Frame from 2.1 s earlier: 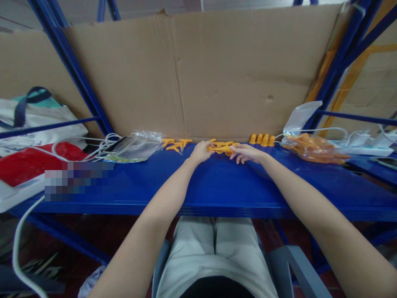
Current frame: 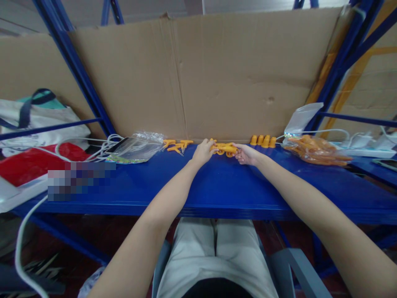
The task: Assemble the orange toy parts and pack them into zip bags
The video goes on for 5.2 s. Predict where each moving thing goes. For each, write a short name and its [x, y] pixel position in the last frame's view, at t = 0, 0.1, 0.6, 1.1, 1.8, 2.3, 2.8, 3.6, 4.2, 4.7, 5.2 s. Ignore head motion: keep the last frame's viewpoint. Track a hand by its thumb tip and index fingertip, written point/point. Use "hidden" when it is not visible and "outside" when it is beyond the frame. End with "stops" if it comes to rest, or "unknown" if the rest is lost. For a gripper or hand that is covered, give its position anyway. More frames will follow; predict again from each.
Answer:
clear zip bag with colorful header: [139, 147] [139, 147] [139, 147] [139, 147] [139, 147] [139, 147] [139, 147] [139, 147] [145, 140] [151, 133] [189, 144]
orange toy horn part: [226, 147] [226, 146] [234, 137] [239, 148] [237, 149] [239, 150] stops
left hand: [216, 149]/[216, 145] [216, 149]/[216, 146] [216, 151]/[216, 136] [214, 157]/[214, 147] [215, 156]/[215, 146] [218, 157]/[216, 147] [220, 155]/[220, 146] [166, 150]/[163, 146] unknown
right hand: [232, 143]/[233, 152] [232, 143]/[234, 152] [244, 133]/[239, 140] [238, 155]/[241, 147] [240, 153]/[238, 146] [243, 153]/[242, 149] [245, 152]/[243, 148] [225, 158]/[221, 152] stops

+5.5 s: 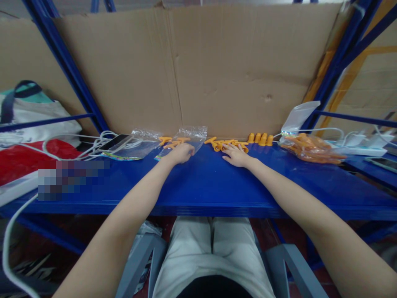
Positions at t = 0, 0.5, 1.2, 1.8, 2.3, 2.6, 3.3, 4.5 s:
clear zip bag with colorful header: [184, 141] [192, 144] [203, 149] [204, 152] [201, 152] [202, 151] [201, 149] [182, 156]
orange toy horn part: [226, 144] [226, 144] [226, 144] [230, 146] [230, 138] [229, 134] [227, 148] [216, 155]
right hand: [222, 156]/[219, 152] [223, 156]/[220, 151] [225, 154]/[222, 148] [226, 151]/[228, 146] [232, 143]/[232, 138] [236, 132]/[235, 126] [231, 142]/[231, 139] [223, 151]/[226, 147]

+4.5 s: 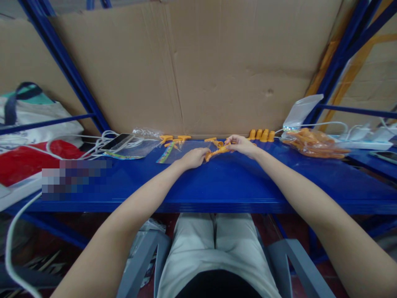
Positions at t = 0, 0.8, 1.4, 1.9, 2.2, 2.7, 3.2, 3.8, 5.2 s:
clear zip bag with colorful header: [183, 154] [190, 149] [192, 149] [195, 147] [194, 148] [199, 151] [215, 145] [217, 148] [218, 151]
orange toy horn part: [217, 152] [217, 149] [217, 155] [218, 155] [215, 155] [209, 153] [212, 149] [213, 152] [207, 153]
left hand: [203, 156]/[211, 156] [206, 152]/[210, 154] [207, 154]/[212, 156] [213, 155]/[216, 158] [210, 151]/[219, 147] [178, 153]/[175, 155] [190, 153]/[189, 156] [195, 157]/[195, 151] [190, 156]/[195, 154]
right hand: [224, 148]/[227, 144] [218, 147]/[220, 144] [214, 159]/[214, 158] [214, 160]/[214, 161] [214, 159]/[210, 158] [215, 156]/[211, 150] [218, 152]/[216, 151] [218, 152]/[216, 153] [216, 159]/[213, 153]

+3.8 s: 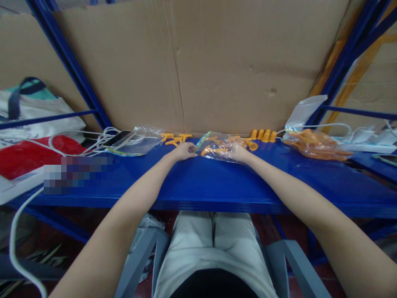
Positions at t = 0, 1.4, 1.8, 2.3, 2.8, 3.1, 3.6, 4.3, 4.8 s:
clear zip bag with colorful header: [218, 147] [219, 150] [219, 150] [220, 150] [221, 149] [221, 149] [215, 148] [213, 155] [211, 154]
orange toy horn part: [214, 151] [208, 152] [208, 153] [207, 152] [210, 154] [211, 154] [210, 159] [207, 162] [202, 161]
left hand: [196, 156]/[196, 149] [191, 155]/[196, 152] [192, 155]/[196, 152] [189, 154]/[197, 150] [198, 156]/[206, 150] [200, 158]/[212, 150] [211, 151]/[215, 143] [214, 149]/[212, 140] [211, 149]/[207, 142]
right hand: [219, 152]/[217, 152] [217, 158]/[213, 152] [215, 159]/[209, 152] [215, 158]/[210, 154] [214, 157]/[212, 156] [214, 158]/[214, 157] [212, 158]/[209, 158] [214, 157]/[211, 157] [238, 144]/[236, 140]

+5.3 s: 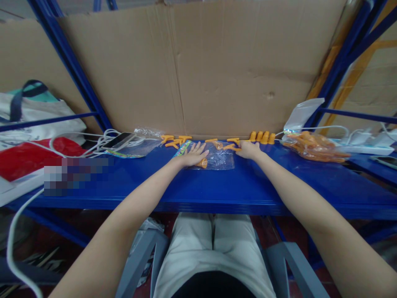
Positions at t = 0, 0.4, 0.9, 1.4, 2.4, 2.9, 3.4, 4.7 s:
orange toy horn part: [234, 148] [242, 129] [235, 145] [223, 150] [216, 152] [213, 153] [212, 155] [213, 152]
left hand: [209, 150]/[205, 143] [207, 149]/[202, 143] [206, 149]/[201, 142] [206, 149]/[202, 142] [212, 151]/[208, 143] [193, 140]/[189, 138] [199, 142]/[200, 140] [203, 153]/[204, 148]
right hand: [234, 150]/[237, 149] [243, 127]/[246, 128] [236, 133]/[243, 136] [224, 146]/[228, 145] unknown

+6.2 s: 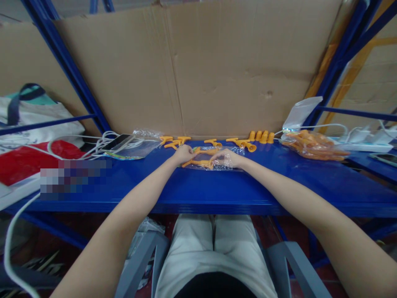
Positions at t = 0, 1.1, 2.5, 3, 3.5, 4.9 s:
left hand: [195, 154]/[192, 158] [205, 150]/[206, 148] [203, 151]/[203, 148] stops
right hand: [210, 163]/[209, 164] [206, 166]/[203, 166] [215, 160]/[209, 162] [243, 135]/[238, 139] [245, 148]/[242, 148] [254, 151]/[257, 151]

